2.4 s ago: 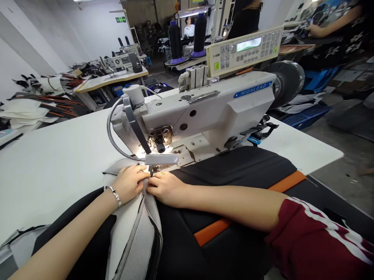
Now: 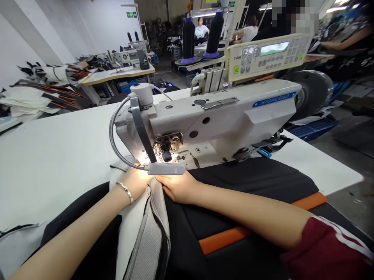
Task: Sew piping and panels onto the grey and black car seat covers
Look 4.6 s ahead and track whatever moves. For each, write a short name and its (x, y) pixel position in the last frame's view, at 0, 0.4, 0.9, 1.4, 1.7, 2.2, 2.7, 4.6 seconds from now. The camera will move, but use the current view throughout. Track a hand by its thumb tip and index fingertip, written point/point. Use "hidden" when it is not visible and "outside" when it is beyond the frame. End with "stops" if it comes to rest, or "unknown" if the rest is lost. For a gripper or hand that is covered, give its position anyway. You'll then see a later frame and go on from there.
black seat cover with orange stripe: (205, 229) (204, 227) (203, 225) (205, 227) (205, 226) (205, 227) (206, 242) (199, 236)
grey-backed side panel: (143, 232) (143, 229) (146, 227) (145, 229) (146, 227) (144, 228) (67, 223) (101, 206)
left hand: (147, 174)/(158, 174) (147, 171)/(149, 178) (146, 171)/(152, 176) (147, 173)/(156, 177) (147, 173)/(154, 178) (150, 168)/(153, 171) (146, 229)/(125, 226) (153, 176)/(151, 173)
right hand: (162, 187)/(156, 179) (162, 185)/(156, 178) (161, 181)/(156, 178) (162, 182)/(157, 177) (162, 183)/(156, 176) (163, 180)/(163, 172) (163, 178)/(163, 172) (169, 176)/(160, 175)

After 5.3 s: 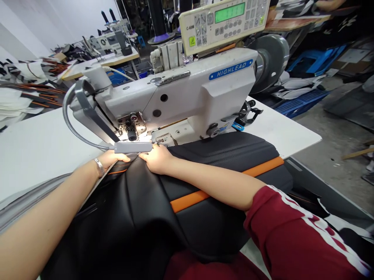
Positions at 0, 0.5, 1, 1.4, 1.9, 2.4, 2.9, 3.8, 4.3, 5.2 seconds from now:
black seat cover with orange stripe: (178, 206) (177, 205) (179, 205) (179, 201) (188, 195) (159, 220) (159, 218) (164, 202) (182, 194) (132, 228)
grey-backed side panel: (58, 187) (59, 194) (59, 201) (61, 199) (96, 179) (39, 188) (49, 187) (67, 180) (97, 165) (23, 173)
left hand: (131, 161)/(133, 156) (134, 167)/(138, 162) (137, 167)/(140, 160) (136, 165)/(141, 161) (137, 188)/(143, 178) unknown
right hand: (145, 159)/(141, 157) (146, 159)/(143, 157) (148, 157)/(142, 159) (147, 157)/(142, 158) (145, 156)/(142, 156) (145, 162)/(144, 160) (146, 163)/(145, 161) (143, 166)/(143, 162) (163, 174)/(159, 157) (149, 162)/(138, 162)

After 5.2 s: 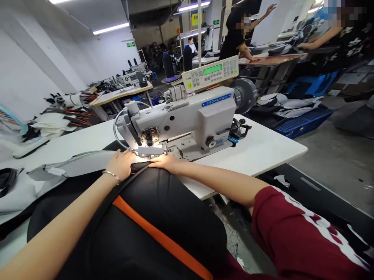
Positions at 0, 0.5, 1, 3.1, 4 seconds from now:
black seat cover with orange stripe: (143, 222) (145, 215) (147, 210) (125, 226) (133, 220)
grey-backed side panel: (79, 166) (93, 171) (100, 168) (100, 221) (114, 214)
left hand: (128, 165)/(135, 157) (146, 174)/(152, 167) (144, 173)/(151, 166) (137, 181)/(145, 176) (141, 184)/(151, 167)
right hand: (160, 167)/(151, 167) (157, 170)/(151, 171) (156, 171)/(150, 171) (151, 173)/(152, 171) (153, 186)/(148, 179)

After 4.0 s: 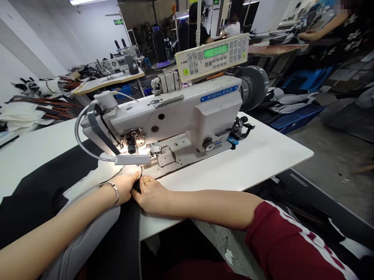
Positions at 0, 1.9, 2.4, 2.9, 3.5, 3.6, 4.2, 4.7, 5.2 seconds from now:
black seat cover with orange stripe: (114, 241) (88, 201) (21, 209) (21, 236) (45, 239) (49, 227) (67, 215) (71, 210) (71, 203)
grey-backed side panel: (88, 237) (22, 173) (95, 192) (95, 209) (105, 199) (105, 196) (110, 188) (107, 186) (106, 179)
left hand: (125, 194)/(138, 171) (61, 173)/(64, 156) unknown
right hand: (139, 196)/(134, 188) (122, 185)/(105, 179) (127, 199)/(127, 194) outside/(120, 279) outside/(119, 275) outside/(121, 268) (134, 271)/(130, 258) (129, 253)/(127, 243) (127, 226)/(125, 221)

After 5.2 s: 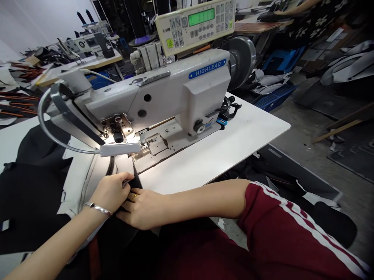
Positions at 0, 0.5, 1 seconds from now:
black seat cover with orange stripe: (56, 206) (60, 200) (52, 202)
grey-backed side panel: (93, 175) (90, 173) (72, 194)
left hand: (125, 183)/(132, 179) (126, 172)/(133, 170) (95, 241)/(110, 220)
right hand: (125, 217)/(122, 213) (126, 200)/(121, 198) (134, 202)/(110, 194)

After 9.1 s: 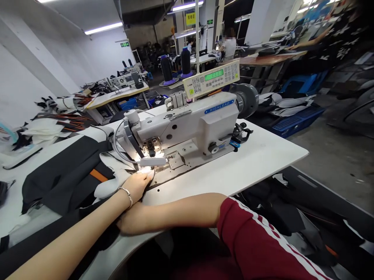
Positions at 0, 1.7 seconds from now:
black seat cover with orange stripe: (73, 183) (72, 208)
grey-backed side panel: (114, 185) (125, 183)
left hand: (143, 183)/(150, 180) (142, 195)/(150, 192)

